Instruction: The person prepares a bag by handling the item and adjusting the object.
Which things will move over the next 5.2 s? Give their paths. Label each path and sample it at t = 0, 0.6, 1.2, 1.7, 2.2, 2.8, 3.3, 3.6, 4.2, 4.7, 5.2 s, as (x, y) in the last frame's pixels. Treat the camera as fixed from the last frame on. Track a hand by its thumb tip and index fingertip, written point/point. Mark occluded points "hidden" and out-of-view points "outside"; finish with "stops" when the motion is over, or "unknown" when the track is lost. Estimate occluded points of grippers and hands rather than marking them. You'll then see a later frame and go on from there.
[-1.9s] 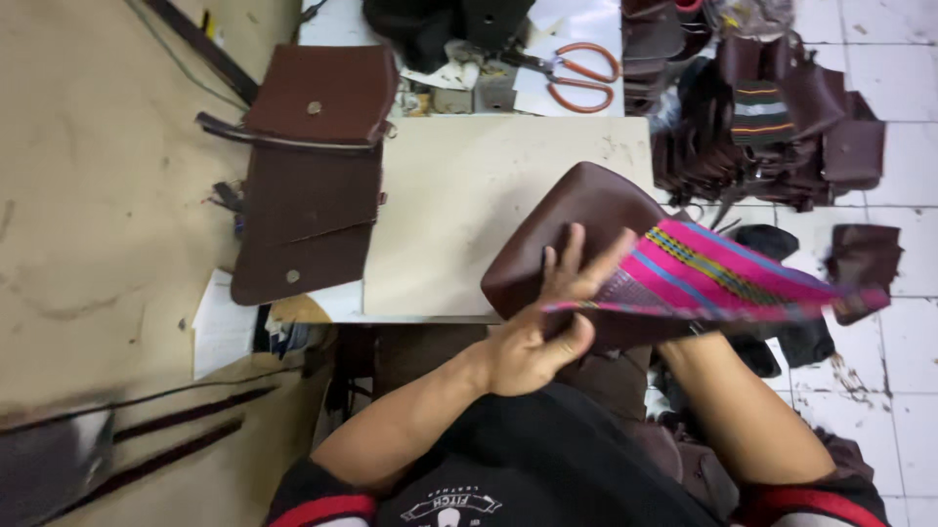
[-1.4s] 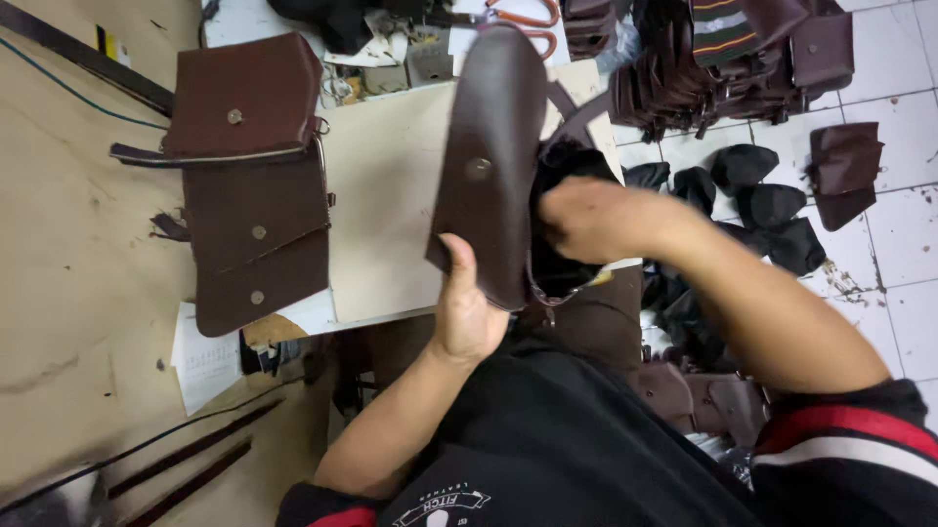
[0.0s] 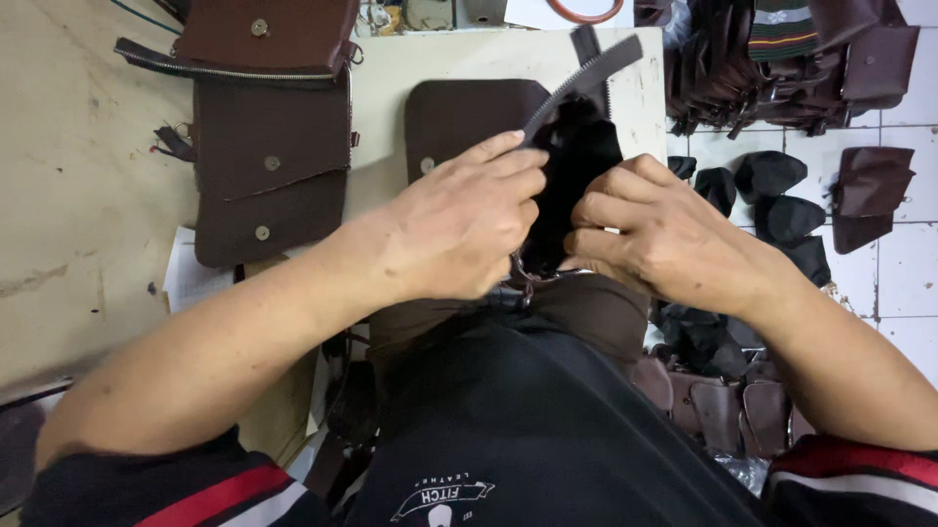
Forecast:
brown leather bag with black lining: (535, 168) (551, 156) (552, 159) (545, 162) (554, 167) (549, 170) (552, 167) (555, 167) stops
left hand: (503, 249)/(518, 225) (515, 219)/(503, 225) (570, 284)/(544, 237) (524, 223)/(541, 228) (550, 285)/(539, 259) (558, 269)/(534, 263) (567, 271)/(558, 259) (563, 267)/(553, 259) stops
right hand: (566, 259)/(572, 244) (583, 238)/(573, 237) (606, 220)/(589, 224) (580, 253)/(567, 233) (594, 233)/(573, 229) (597, 256)/(575, 246) (585, 238)/(581, 244) (596, 257)/(575, 245) (585, 254)/(572, 244) (585, 260)/(569, 255) (585, 259)/(569, 254)

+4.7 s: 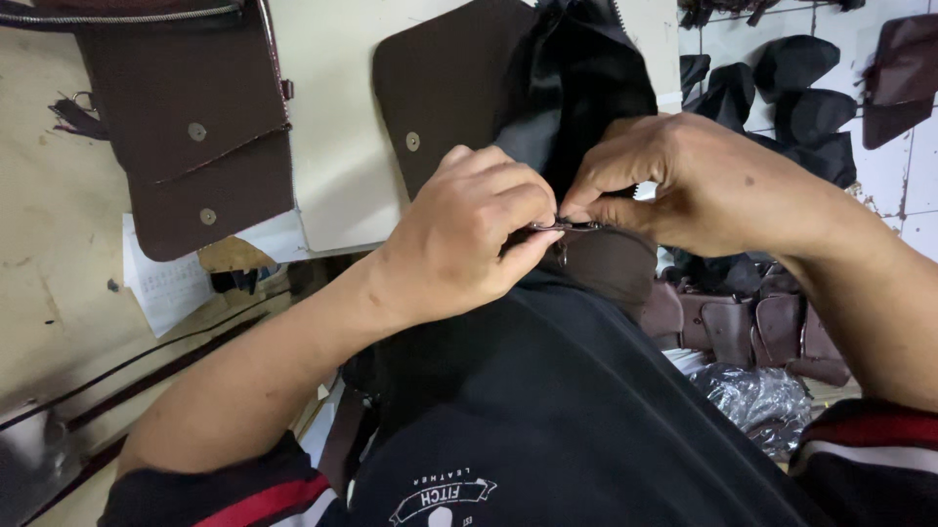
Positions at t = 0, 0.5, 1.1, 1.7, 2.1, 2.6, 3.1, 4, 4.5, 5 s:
brown leather bag with black lining: (539, 110) (541, 114) (539, 119) (541, 117) (539, 117) (539, 118) (547, 118) (562, 116) stops
left hand: (558, 232)/(538, 228) (554, 229)/(536, 229) (556, 232)/(535, 227) (561, 233)/(559, 219) (562, 239)/(566, 225) (566, 239)/(563, 228) (547, 237)/(561, 225) (568, 245)/(543, 233) (564, 229)/(535, 238) (560, 237)/(539, 240)
right hand: (581, 228)/(562, 222) (580, 226)/(561, 219) (596, 223)/(559, 224) (596, 223)/(576, 221) (613, 219)/(578, 227) (590, 259)/(576, 228) (598, 246)/(596, 227) (585, 247)/(579, 227) (582, 250)/(573, 225) (590, 253)/(581, 223)

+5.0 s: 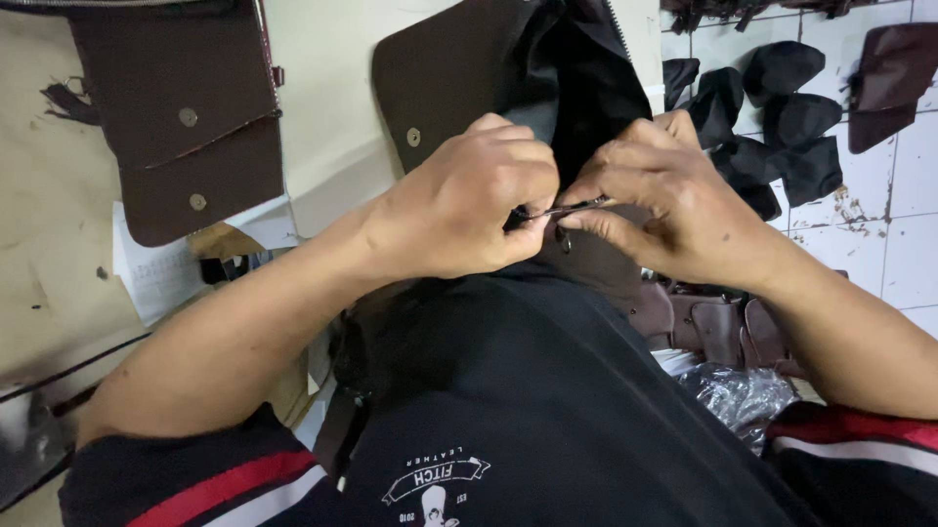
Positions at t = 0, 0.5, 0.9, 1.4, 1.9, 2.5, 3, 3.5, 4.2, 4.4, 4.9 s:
brown leather bag with black lining: (539, 100) (545, 102) (545, 108) (545, 108) (545, 105) (540, 98) (547, 98) (547, 103) (541, 110) (531, 115) (544, 122)
left hand: (543, 217)/(521, 217) (538, 221)/(535, 210) (546, 224)/(551, 216) (566, 215)/(534, 233) (577, 215)/(556, 213) (567, 223)/(547, 207) (566, 220)/(550, 209) (550, 225)/(542, 207) (497, 144)/(504, 74) (490, 117)/(539, 70) (505, 57)/(566, 29)
right hand: (572, 232)/(563, 203) (574, 231)/(570, 200) (568, 226)/(578, 219) (571, 227)/(577, 218) (594, 228)/(589, 180) (583, 229)/(572, 198) (584, 224)/(572, 210) (574, 236)/(574, 213) (547, 259)/(536, 217) (711, 115)/(713, 68) (585, 206)/(600, 150)

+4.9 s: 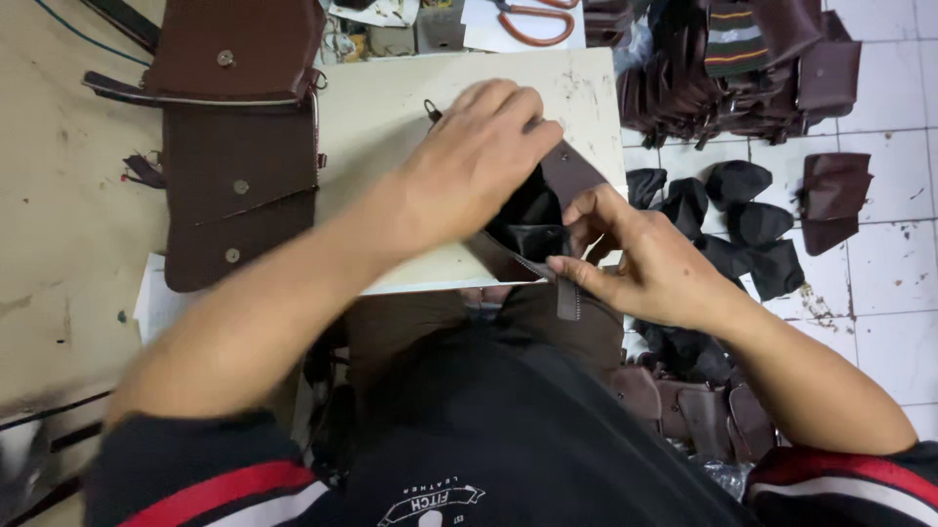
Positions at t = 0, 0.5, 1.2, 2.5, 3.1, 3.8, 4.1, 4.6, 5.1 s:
brown leather bag with black lining: (528, 205) (486, 188) (478, 202) (472, 200) (464, 202) (447, 201) (444, 202) (447, 212) (447, 222)
left hand: (499, 158)/(544, 143) (499, 293)/(516, 291) (463, 300)/(470, 304) (448, 301)/(460, 288) (449, 270)/(429, 288) (432, 269)/(419, 293) (425, 276)/(422, 291) (420, 295)/(420, 303) (480, 307)/(434, 255)
right hand: (559, 269)/(570, 227) (560, 300)/(530, 255) (530, 305)/(519, 278) (508, 307)/(480, 238) (490, 280)/(486, 269) (464, 294)/(461, 252) (455, 285)/(444, 244) (481, 265)/(460, 222) (465, 285)/(459, 274)

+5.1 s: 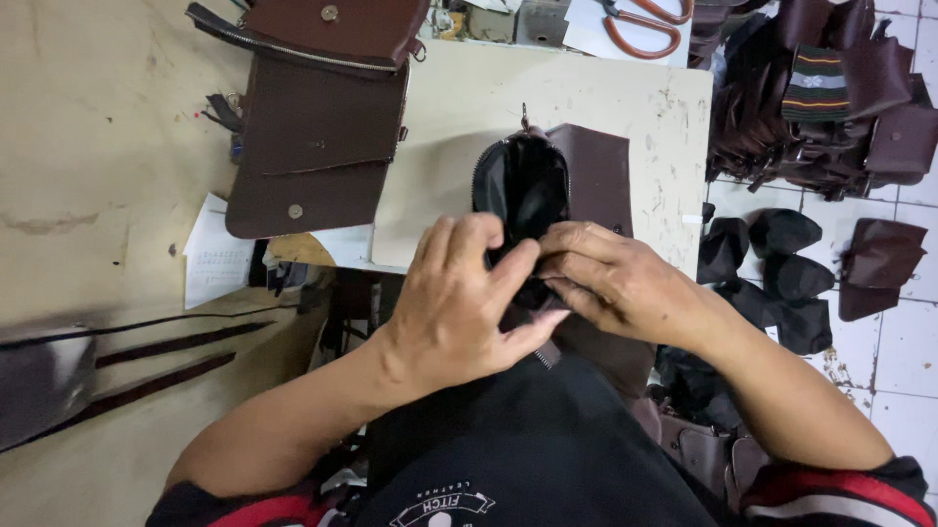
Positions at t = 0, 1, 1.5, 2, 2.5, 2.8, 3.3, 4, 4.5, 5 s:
left hand: (558, 311)/(523, 251) (527, 288)/(507, 276) (516, 371)/(501, 301) (505, 301)/(489, 319) (493, 291)/(491, 308) (505, 305)/(506, 313) (498, 303)/(502, 314) (501, 302)/(497, 312) (499, 297)/(489, 311) (493, 308)/(503, 304)
right hand: (548, 287)/(541, 274) (540, 279)/(523, 258) (511, 312)/(516, 284) (528, 288)/(527, 280) (531, 317)/(517, 297) (532, 314)/(519, 298) (525, 302)/(520, 301) (522, 304)/(518, 305) (537, 309)/(515, 303) (532, 316)/(516, 311)

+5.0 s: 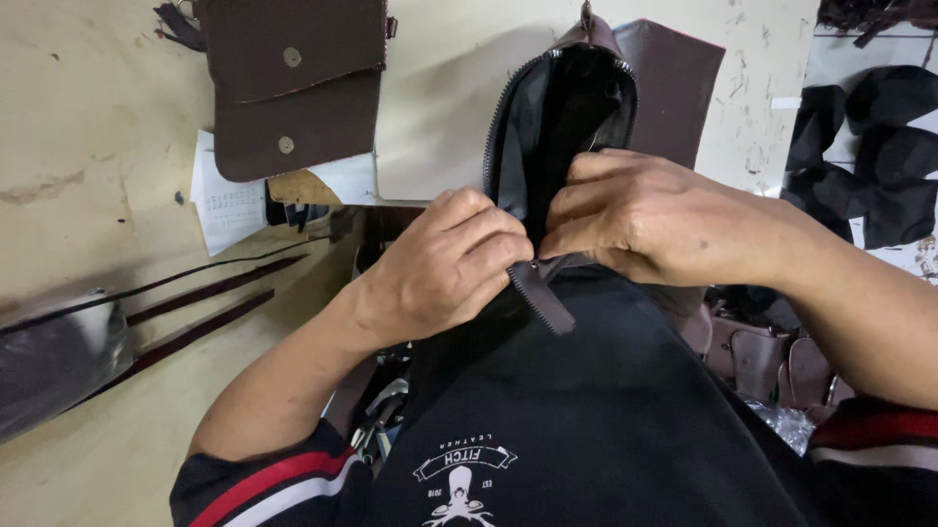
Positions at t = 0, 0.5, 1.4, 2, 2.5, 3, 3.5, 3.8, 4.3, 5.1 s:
brown leather bag with black lining: (582, 146) (581, 149) (585, 146) (591, 148) (595, 148) (591, 146) (594, 150) (602, 149) (614, 153) (677, 162)
left hand: (514, 255)/(525, 251) (511, 248)/(523, 252) (526, 251)/(537, 251) (537, 245)/(539, 252) (538, 247)/(546, 255) (541, 249)/(552, 257) (545, 248)/(553, 246) (540, 266)/(548, 270) (528, 219)/(526, 199) (674, 206)/(699, 130)
right hand: (560, 266)/(541, 260) (577, 262)/(543, 256) (558, 255)/(549, 247) (577, 270)/(559, 264) (591, 269)/(573, 272) (585, 270)/(578, 268) (579, 275)/(565, 246) (584, 276)/(562, 251) (599, 279)/(576, 252) (745, 213)/(705, 209)

